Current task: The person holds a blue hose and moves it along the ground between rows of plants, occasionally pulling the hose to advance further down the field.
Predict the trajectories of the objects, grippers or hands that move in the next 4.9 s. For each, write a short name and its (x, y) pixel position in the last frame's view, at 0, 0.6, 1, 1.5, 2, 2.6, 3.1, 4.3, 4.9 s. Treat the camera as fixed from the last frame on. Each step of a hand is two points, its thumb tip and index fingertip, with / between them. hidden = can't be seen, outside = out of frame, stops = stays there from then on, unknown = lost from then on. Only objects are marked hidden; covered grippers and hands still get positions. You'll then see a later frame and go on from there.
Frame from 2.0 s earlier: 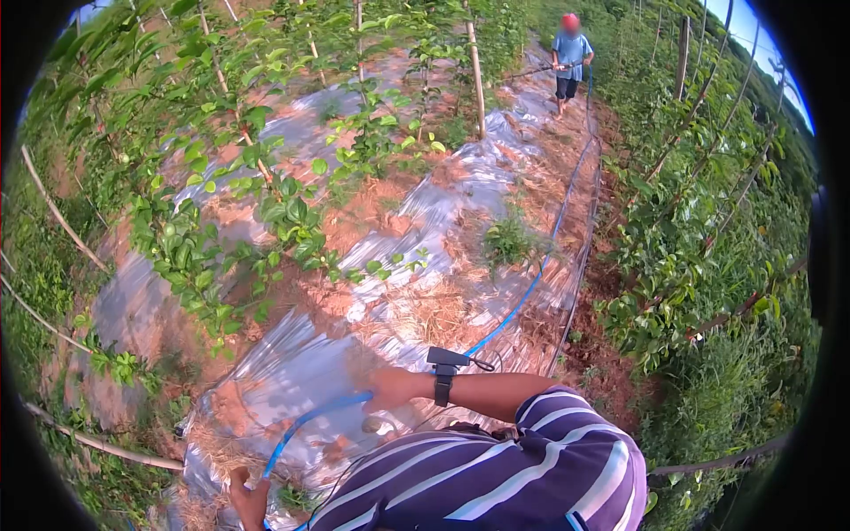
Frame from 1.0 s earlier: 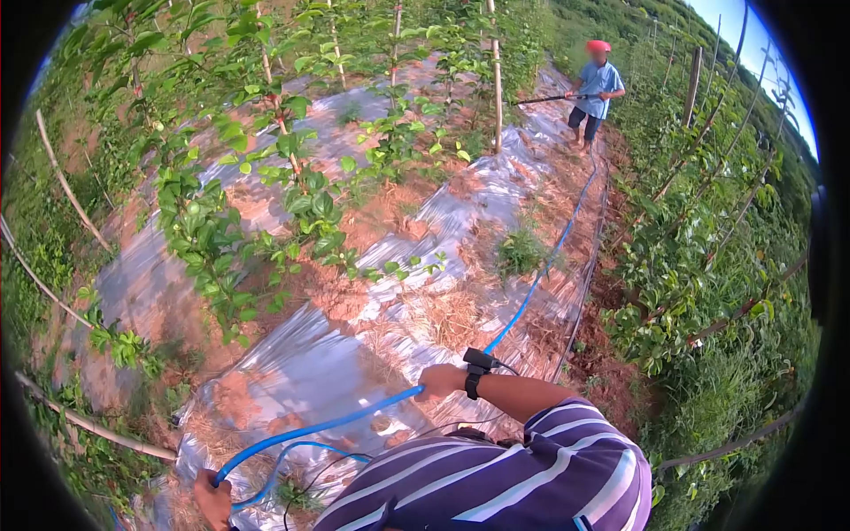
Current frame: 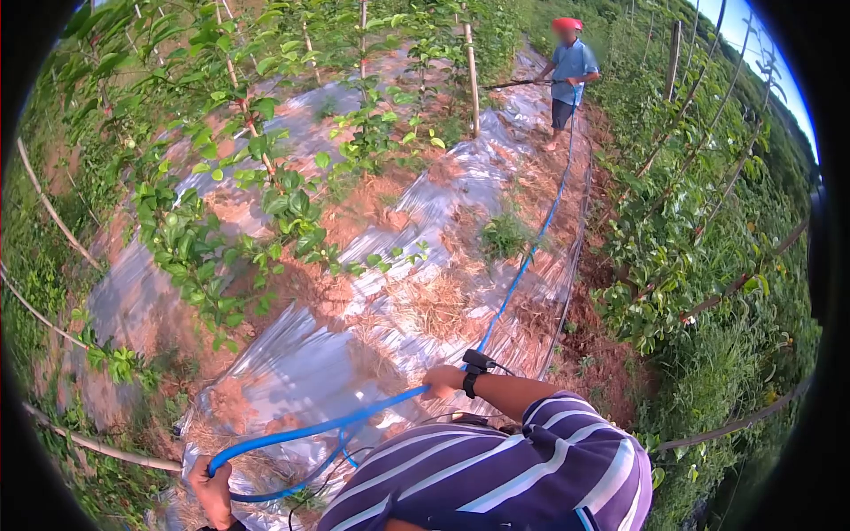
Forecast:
blue hose: (316, 429) (338, 441) (317, 431) (346, 381) (343, 417) (358, 434) (365, 403) (359, 391) (362, 387)
left hand: (230, 466)/(226, 468) (354, 450)/(351, 440) (244, 469)/(240, 468) (318, 463)/(316, 469) (286, 457)/(282, 457) (320, 491)/(316, 492) (323, 469)/(319, 475) (321, 457)/(316, 454) (325, 455)/(321, 459)
right hand: (426, 398)/(432, 390) (358, 438)/(354, 427) (417, 403)/(422, 395) (406, 377)/(420, 383) (437, 390)/(440, 392) (428, 393)/(439, 393) (436, 393)/(451, 394) stops

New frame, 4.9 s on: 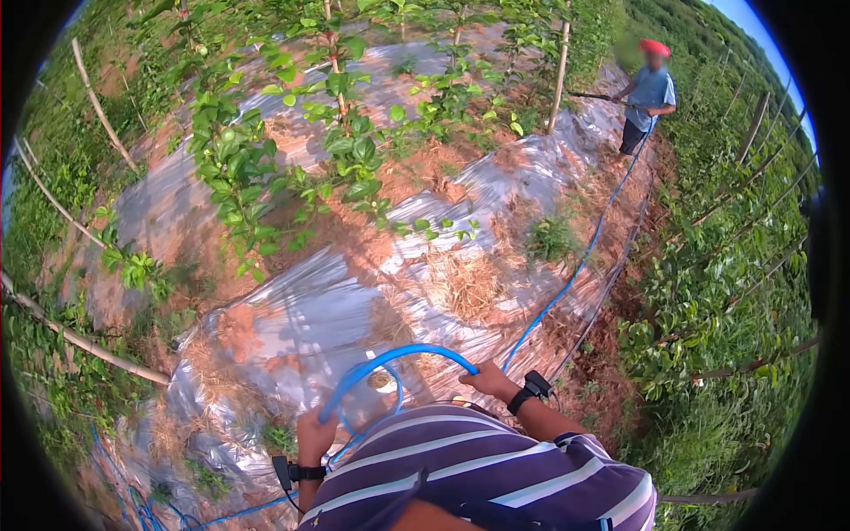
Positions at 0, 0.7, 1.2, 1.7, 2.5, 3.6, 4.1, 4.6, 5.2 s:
blue hose: (393, 353) (397, 351) (389, 353) (396, 352) (405, 351) (464, 337) (444, 336) (393, 352) (357, 369)
left hand: (336, 415)/(329, 418) (338, 414)/(332, 416) (336, 414)/(330, 417) (339, 418)/(335, 406) (348, 414)/(344, 411) (418, 397)/(407, 398) (403, 407)/(393, 411) (349, 421)/(345, 423) (302, 425)/(300, 422)
right hand: (461, 380)/(471, 384) (461, 377)/(473, 382) (459, 377)/(474, 383) (462, 381)/(471, 385) (468, 387)/(480, 392) (510, 378)/(515, 383) (494, 371)/(502, 377) (457, 389)/(470, 394) (425, 412)/(440, 414)

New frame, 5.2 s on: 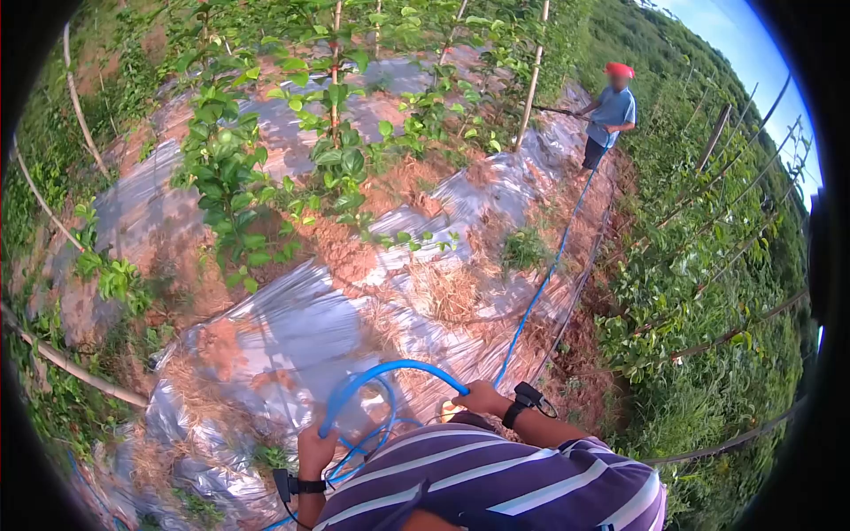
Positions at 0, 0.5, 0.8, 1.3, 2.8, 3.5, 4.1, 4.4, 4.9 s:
blue hose: (385, 366) (401, 354) (432, 337) (442, 332) (445, 347) stops
left hand: (336, 430)/(332, 428) (359, 419)/(352, 423) (394, 407)/(387, 412) (417, 404)/(408, 405) (418, 412)/(407, 413) (418, 412)/(405, 413) (426, 408)/(412, 413) stops
right hand: (454, 401)/(465, 403) (466, 384)/(477, 387) (484, 366)/(492, 371) (486, 362)/(490, 368) (492, 380)/(499, 384) stops

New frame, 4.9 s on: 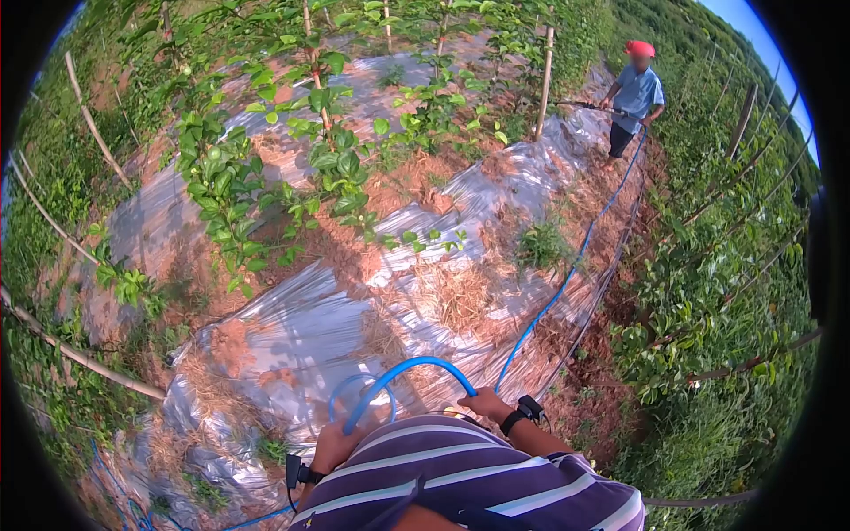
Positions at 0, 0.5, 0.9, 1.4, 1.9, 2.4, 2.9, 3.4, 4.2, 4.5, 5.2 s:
blue hose: (405, 364) (404, 364) (403, 364) (402, 368) (406, 367) (406, 366) (408, 367) (411, 365) (387, 373) (373, 373) (381, 361)
left hand: (365, 429)/(356, 431) (363, 430)/(355, 432) (361, 431)/(353, 434) (363, 431)/(355, 432) (368, 429)/(358, 431) (365, 431)/(358, 430) (367, 431)/(360, 429) (368, 431)/(361, 429) (364, 439)/(353, 423) (359, 446)/(349, 427) (342, 432)/(337, 432)
right hand: (459, 401)/(468, 406) (459, 402)/(468, 405) (460, 400)/(467, 403) (460, 403)/(469, 407) (461, 403)/(469, 406) (459, 401)/(470, 407) (460, 403)/(470, 408) (462, 402)/(471, 408) (454, 392)/(460, 391) (440, 389)/(447, 390) (443, 395)/(453, 400)

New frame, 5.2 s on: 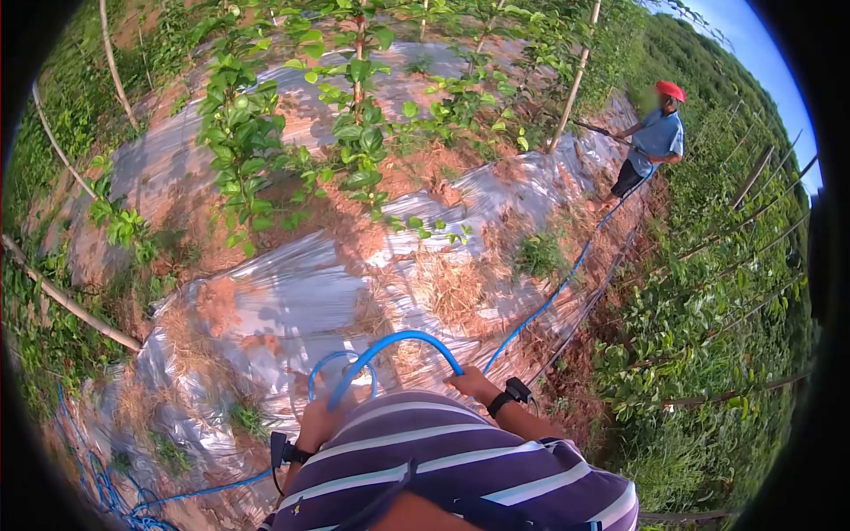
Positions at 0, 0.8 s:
blue hose: (392, 337) (358, 350)
left hand: (346, 406)/(340, 405) (294, 398)/(291, 391)
right hand: (445, 379)/(453, 386) (420, 396)/(433, 402)

